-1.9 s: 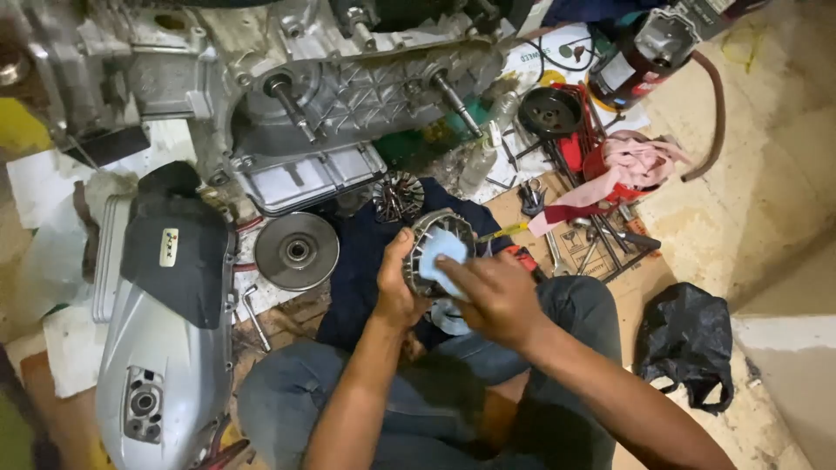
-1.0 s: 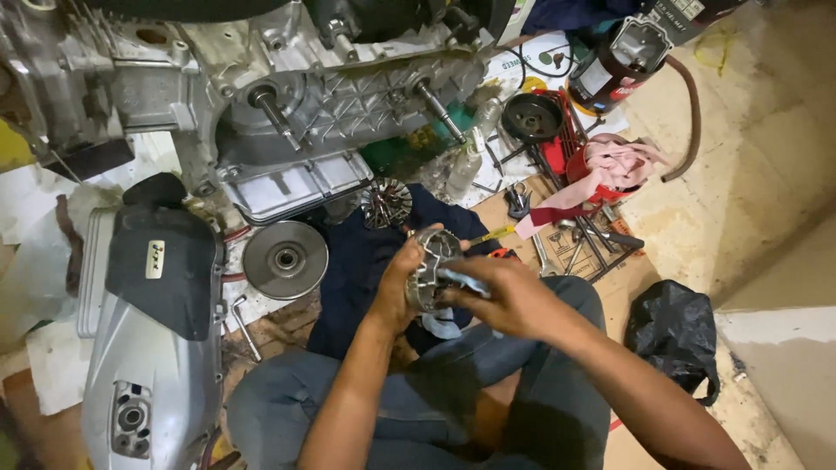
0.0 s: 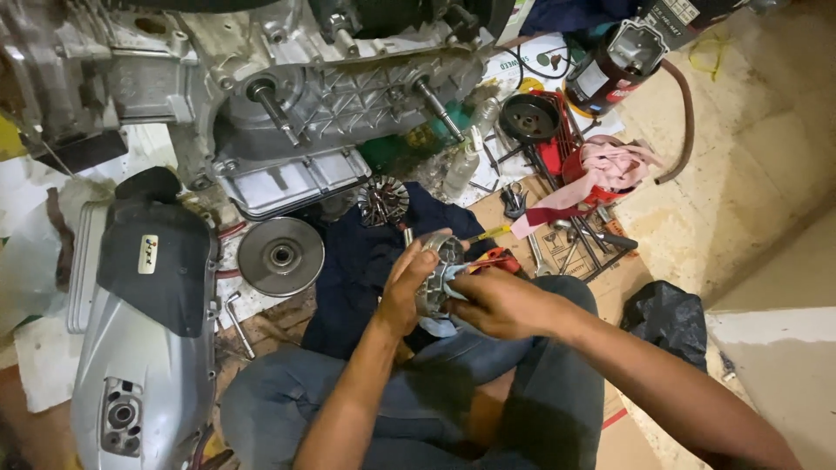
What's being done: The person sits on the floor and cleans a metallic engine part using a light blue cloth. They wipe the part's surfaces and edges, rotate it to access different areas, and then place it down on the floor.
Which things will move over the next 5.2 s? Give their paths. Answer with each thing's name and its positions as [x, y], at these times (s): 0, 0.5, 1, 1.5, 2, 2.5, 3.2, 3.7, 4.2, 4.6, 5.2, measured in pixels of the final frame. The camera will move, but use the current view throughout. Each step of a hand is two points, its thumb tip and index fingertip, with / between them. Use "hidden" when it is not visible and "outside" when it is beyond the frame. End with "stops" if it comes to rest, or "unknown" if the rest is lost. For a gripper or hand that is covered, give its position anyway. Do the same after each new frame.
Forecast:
round ribbed metal variator pulley: [438, 274] [457, 278] [450, 289] [446, 280] [414, 255] [407, 254] [411, 263] [401, 264] [401, 259] [398, 253] [391, 263]
light blue cloth: [452, 278] [461, 339] [460, 355] [470, 332] [503, 286] [531, 254] [448, 348] [434, 291] [426, 308] [424, 297] [419, 281]
left hand: [436, 253]/[452, 228] [460, 332]/[459, 233] [446, 334]/[463, 238] [439, 332]/[456, 235] [371, 266]/[418, 198] [355, 242]/[412, 199] [372, 251]/[418, 210] [368, 250]/[410, 210] [366, 248]/[407, 210] [368, 248]/[397, 205] [355, 264]/[396, 212]
right hand: [445, 308]/[461, 305] [463, 309]/[450, 312] [449, 315]/[446, 311] [466, 319]/[441, 312] [526, 263]/[517, 268] [531, 264]/[540, 251] [439, 315]/[424, 287] [455, 319]/[439, 293] [436, 304]/[417, 285] [418, 333]/[404, 290] [429, 322]/[396, 298]

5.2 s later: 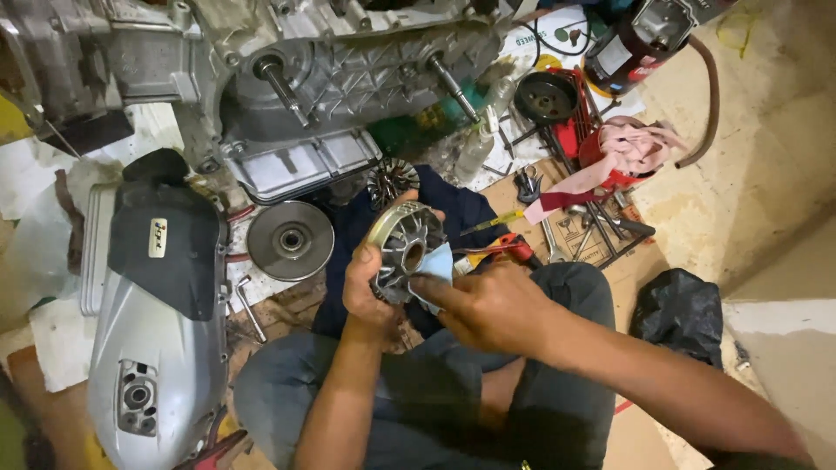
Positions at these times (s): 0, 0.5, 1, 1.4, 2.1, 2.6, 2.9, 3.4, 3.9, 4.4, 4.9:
round ribbed metal variator pulley: [406, 251] [399, 246] [413, 254] [390, 242] [417, 245] [415, 246] [416, 241] [414, 235] [409, 243] [422, 247] [418, 247]
light blue cloth: [435, 269] [434, 322] [433, 287] [443, 296] [425, 278] [464, 259] [427, 269] [426, 266] [440, 333] [428, 252] [470, 345]
left hand: [370, 252]/[412, 197] [358, 266]/[397, 194] [376, 270]/[416, 201] [350, 251]/[392, 185] [397, 262]/[414, 196] [381, 261]/[407, 187] [400, 257]/[408, 195] [401, 251]/[405, 191] [388, 279]/[391, 199] [409, 268]/[418, 203] [415, 281]/[409, 205]
right hand: [444, 311]/[411, 286] [428, 310]/[402, 282] [442, 322]/[419, 301] [462, 292]/[457, 285] [426, 323]/[425, 314] [473, 280]/[486, 279] [433, 318]/[423, 305] [438, 306]/[441, 304] [430, 313]/[427, 301] [437, 309]/[433, 299] [437, 326]/[445, 306]

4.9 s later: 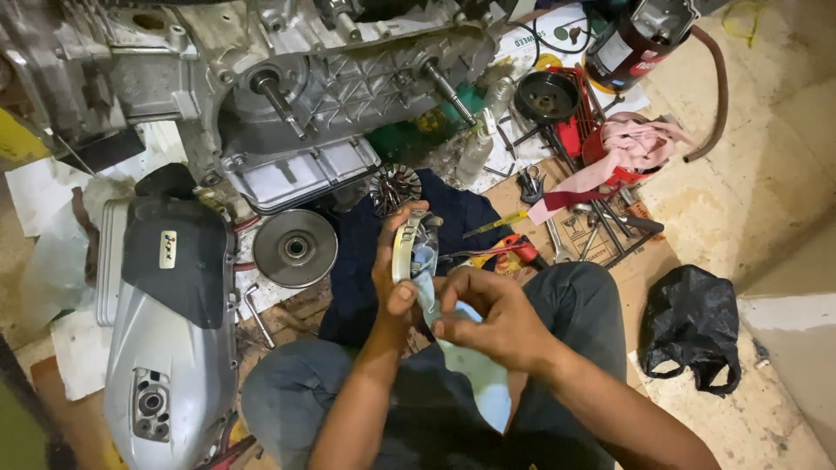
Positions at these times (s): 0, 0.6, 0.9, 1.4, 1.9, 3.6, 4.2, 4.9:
round ribbed metal variator pulley: [415, 253] [429, 248] [420, 233] [398, 239] [411, 245] [410, 246] [408, 254] [410, 256]
light blue cloth: [468, 350] [446, 316] [435, 265] [462, 274] [424, 286] [435, 305] [461, 315] [417, 294]
left hand: [412, 287]/[406, 212] [400, 262]/[402, 201] [364, 233]/[445, 209] [352, 241]/[402, 198] [388, 289]/[408, 205] [390, 317]/[397, 261] [382, 287]/[388, 205] [386, 275]/[393, 208]
right hand: [435, 331]/[442, 311] [430, 294]/[454, 302] [437, 283]/[450, 290] [464, 259]/[471, 234] [417, 314]/[409, 289] [434, 305]/[415, 285] [465, 274]/[448, 262] [410, 342]/[408, 317]

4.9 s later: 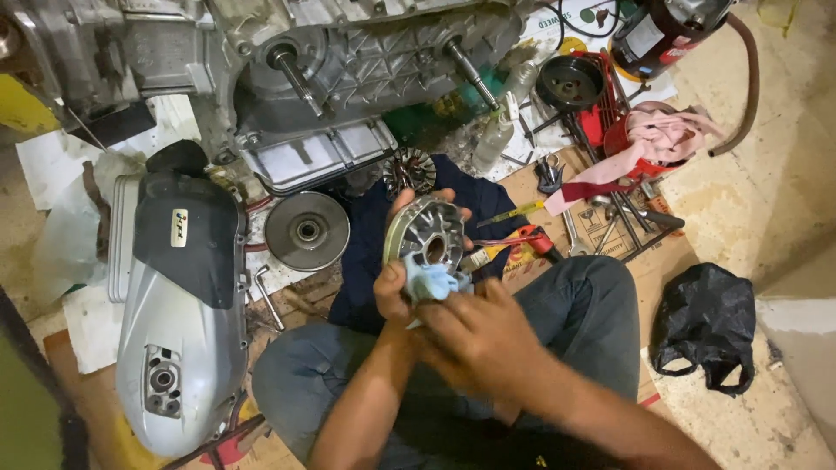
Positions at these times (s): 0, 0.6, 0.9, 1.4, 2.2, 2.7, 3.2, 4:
round ribbed metal variator pulley: [425, 242] [430, 239] [429, 241] [430, 239] [444, 241] [452, 255] [446, 259] [438, 253]
light blue cloth: [431, 281] [433, 296] [422, 302] [444, 287] [471, 258] [468, 227] [481, 203] [445, 201]
left hand: [400, 260]/[407, 190] [406, 258]/[417, 193] [388, 262]/[404, 192] [416, 261]/[418, 196] [473, 281]/[441, 202] [463, 296]/[440, 205] [388, 252]/[459, 198] [385, 217]/[427, 218]
right hand: [422, 329]/[421, 304] [429, 361]/[442, 345] [435, 347]/[431, 335] [423, 329]/[424, 282] [453, 276]/[489, 282] [473, 273]/[468, 267] [467, 248]/[467, 235] [433, 231]/[442, 224]

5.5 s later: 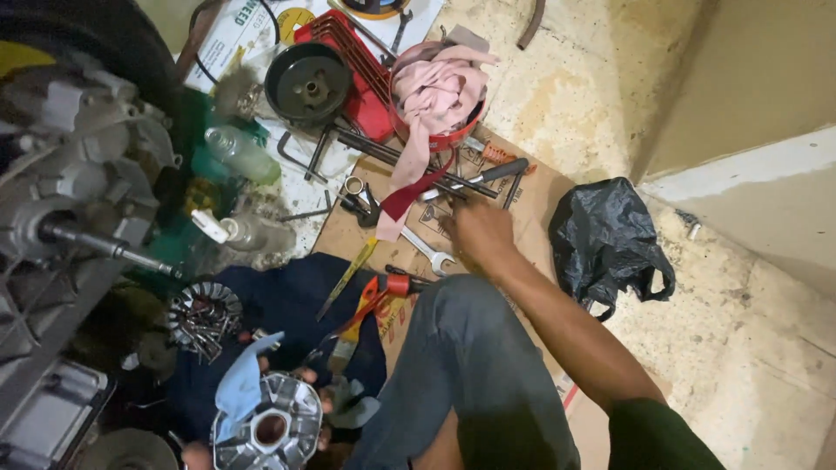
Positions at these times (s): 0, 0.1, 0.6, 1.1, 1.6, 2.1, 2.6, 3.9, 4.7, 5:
round ribbed metal variator pulley: [269, 426] [273, 424] [267, 446] [265, 451] [264, 457] outside outside outside outside outside
light blue cloth: [243, 381] [250, 378] [241, 396] [236, 402] [225, 418] outside outside outside [211, 451] outside
small screwdriver: hidden hidden hidden [444, 210] [494, 228] [378, 447] outside outside outside outside
left hand: [184, 426]/[255, 350] [189, 418]/[261, 345] [188, 459]/[262, 374] [178, 468]/[261, 372] outside/[255, 394] outside outside/[198, 467] outside outside/[215, 449] outside/[208, 469]
right hand: [441, 220]/[457, 213] [440, 217]/[455, 207] [437, 204]/[449, 213] [435, 220]/[454, 228] [498, 243]/[504, 226] [323, 452]/[324, 429] outside outside outside outside

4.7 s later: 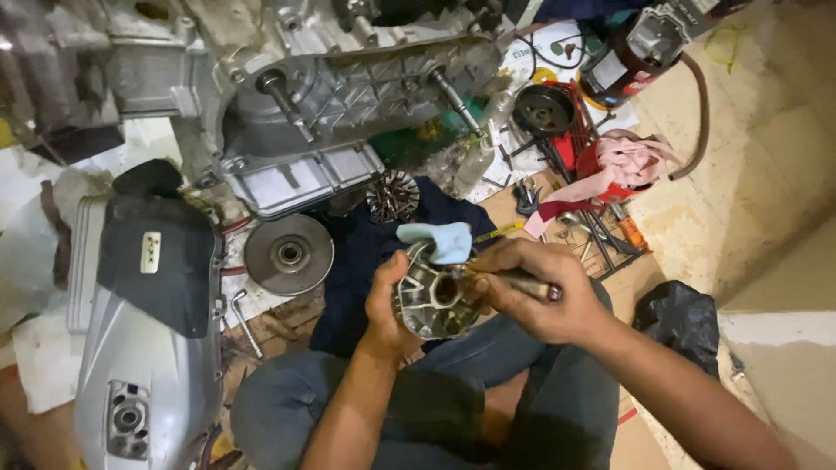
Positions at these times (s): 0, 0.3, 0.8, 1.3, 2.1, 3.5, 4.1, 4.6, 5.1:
light blue cloth: [440, 240] [447, 239] [445, 239] [443, 234] [434, 233] [456, 244] [455, 244] [461, 228] [464, 238]
small screwdriver: [512, 281] [508, 306] [490, 271] [529, 285] [478, 249] [500, 269] [494, 264] [532, 255] [521, 269]
left hand: [396, 251]/[438, 243] [411, 251]/[450, 242] [397, 246]/[448, 239] [398, 239]/[451, 234] [416, 244]/[452, 230] [421, 255]/[455, 260] [426, 251]/[459, 266] [407, 239]/[461, 243] [407, 262]/[451, 252]
right hand: [480, 284]/[479, 276] [479, 307]/[476, 287] [494, 301]/[480, 279] [517, 294]/[490, 275] [501, 281]/[476, 257] [512, 269]/[482, 258] [476, 287]/[497, 260] [508, 261]/[546, 280] [508, 279]/[557, 274]

